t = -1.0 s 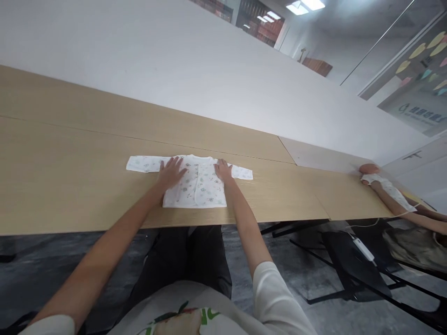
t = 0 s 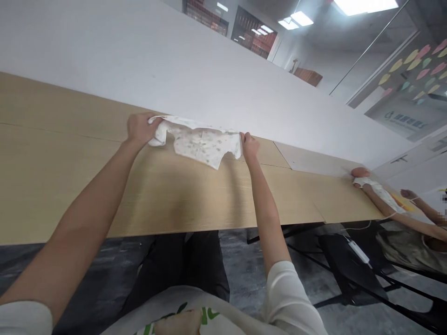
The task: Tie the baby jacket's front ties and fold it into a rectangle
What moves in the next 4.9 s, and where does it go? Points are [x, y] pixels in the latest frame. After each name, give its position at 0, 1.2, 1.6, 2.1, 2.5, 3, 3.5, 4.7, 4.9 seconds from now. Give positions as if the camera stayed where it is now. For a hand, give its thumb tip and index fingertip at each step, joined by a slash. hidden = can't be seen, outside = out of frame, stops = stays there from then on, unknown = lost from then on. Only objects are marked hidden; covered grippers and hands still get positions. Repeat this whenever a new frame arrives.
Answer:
white patterned baby jacket: [203, 144] [193, 191] stops
left hand: [161, 120]/[156, 121] [120, 197]/[130, 184] [110, 201]/[124, 185] [123, 193]/[123, 185] [126, 193]/[129, 187] stops
right hand: [240, 136]/[242, 143] [254, 201]/[251, 196] [256, 199]/[251, 196] [252, 197]/[250, 197] [253, 197]/[250, 196] [212, 194]/[209, 186] [186, 203]/[189, 191] [191, 201]/[193, 191] [189, 202]/[192, 190]

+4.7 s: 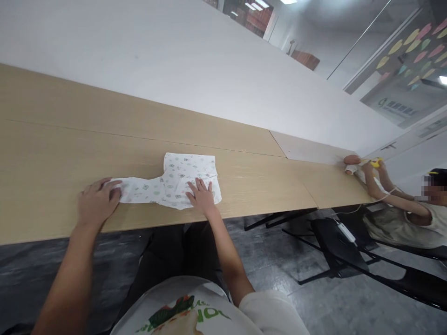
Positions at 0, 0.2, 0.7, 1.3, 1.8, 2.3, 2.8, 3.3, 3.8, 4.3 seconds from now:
left hand: [119, 187]/[118, 182] [119, 187]/[119, 182] [127, 182]/[123, 175] [173, 197]/[167, 184] [166, 199]/[173, 195] [167, 200]/[173, 196] [168, 201]/[174, 197] [164, 206]/[172, 197] [161, 200]/[170, 195] unknown
right hand: [187, 193]/[188, 183] [185, 194]/[188, 182] [182, 188]/[184, 177] [189, 180]/[195, 171] [202, 182]/[201, 174] [203, 182]/[200, 178] [204, 181]/[202, 181] [222, 190]/[215, 187] [221, 193]/[215, 193] [220, 171]/[219, 170]

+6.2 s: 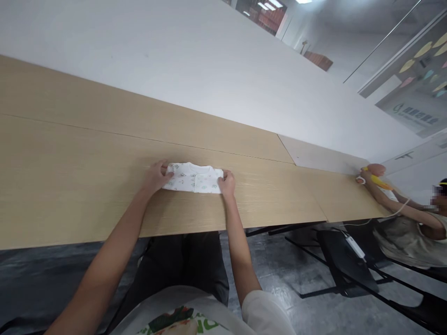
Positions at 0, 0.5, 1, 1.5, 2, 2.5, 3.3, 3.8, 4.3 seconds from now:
left hand: [172, 173]/[168, 161] [174, 173]/[168, 162] [170, 170]/[167, 162] [169, 168]/[165, 158] [175, 171]/[164, 157] [168, 169]/[168, 164] [159, 169]/[160, 165] [169, 170]/[162, 171] [170, 168]/[169, 169]

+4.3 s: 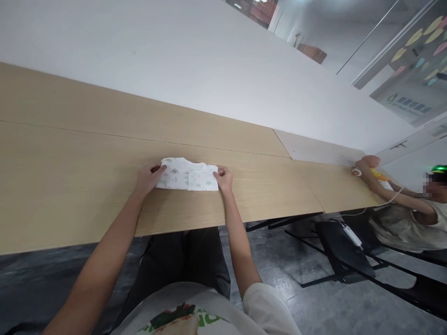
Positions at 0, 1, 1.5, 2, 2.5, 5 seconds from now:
white patterned baby jacket: [188, 175] [189, 175] [189, 176] [189, 176] [170, 160] [190, 186]
left hand: [165, 167]/[164, 168] [165, 163]/[167, 162] [167, 167]/[170, 161] [170, 166]/[170, 164] [154, 131]/[150, 128] [147, 158]/[141, 163]
right hand: [214, 172]/[216, 167] [215, 170]/[214, 167] [213, 172]/[211, 166] [210, 169]/[209, 168] [227, 146]/[226, 153] [228, 163]/[235, 167]

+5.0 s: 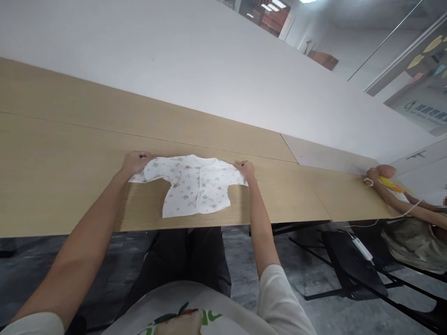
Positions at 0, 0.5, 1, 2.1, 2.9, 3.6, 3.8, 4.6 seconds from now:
left hand: [158, 156]/[152, 161] [134, 153]/[132, 155] unknown
right hand: [234, 165]/[241, 169] [243, 168]/[248, 170] [236, 163]/[234, 162] [215, 163]/[215, 160] [202, 164]/[200, 164] stops

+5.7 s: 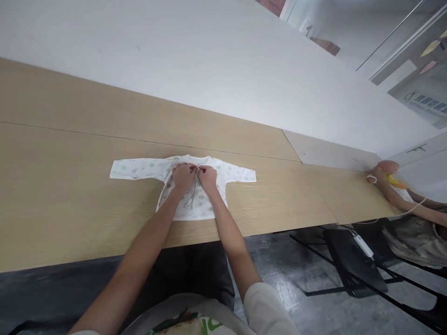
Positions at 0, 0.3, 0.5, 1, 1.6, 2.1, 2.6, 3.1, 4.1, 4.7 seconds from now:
left hand: [195, 168]/[196, 169] [195, 168]/[196, 169] [196, 168]/[197, 168] [196, 167]/[201, 165] [195, 179]/[195, 181] [196, 179]/[195, 181] [196, 178]/[198, 178] [196, 177]/[196, 176] [194, 194]/[192, 196] [197, 192]/[196, 193]
right hand: [202, 170]/[196, 169] [202, 170]/[196, 172] [201, 169]/[195, 171] [202, 163]/[200, 165] [198, 180]/[197, 180] [202, 180]/[201, 182] [202, 177]/[201, 182] [203, 177]/[203, 181] [200, 195]/[199, 197] [199, 191]/[197, 193]

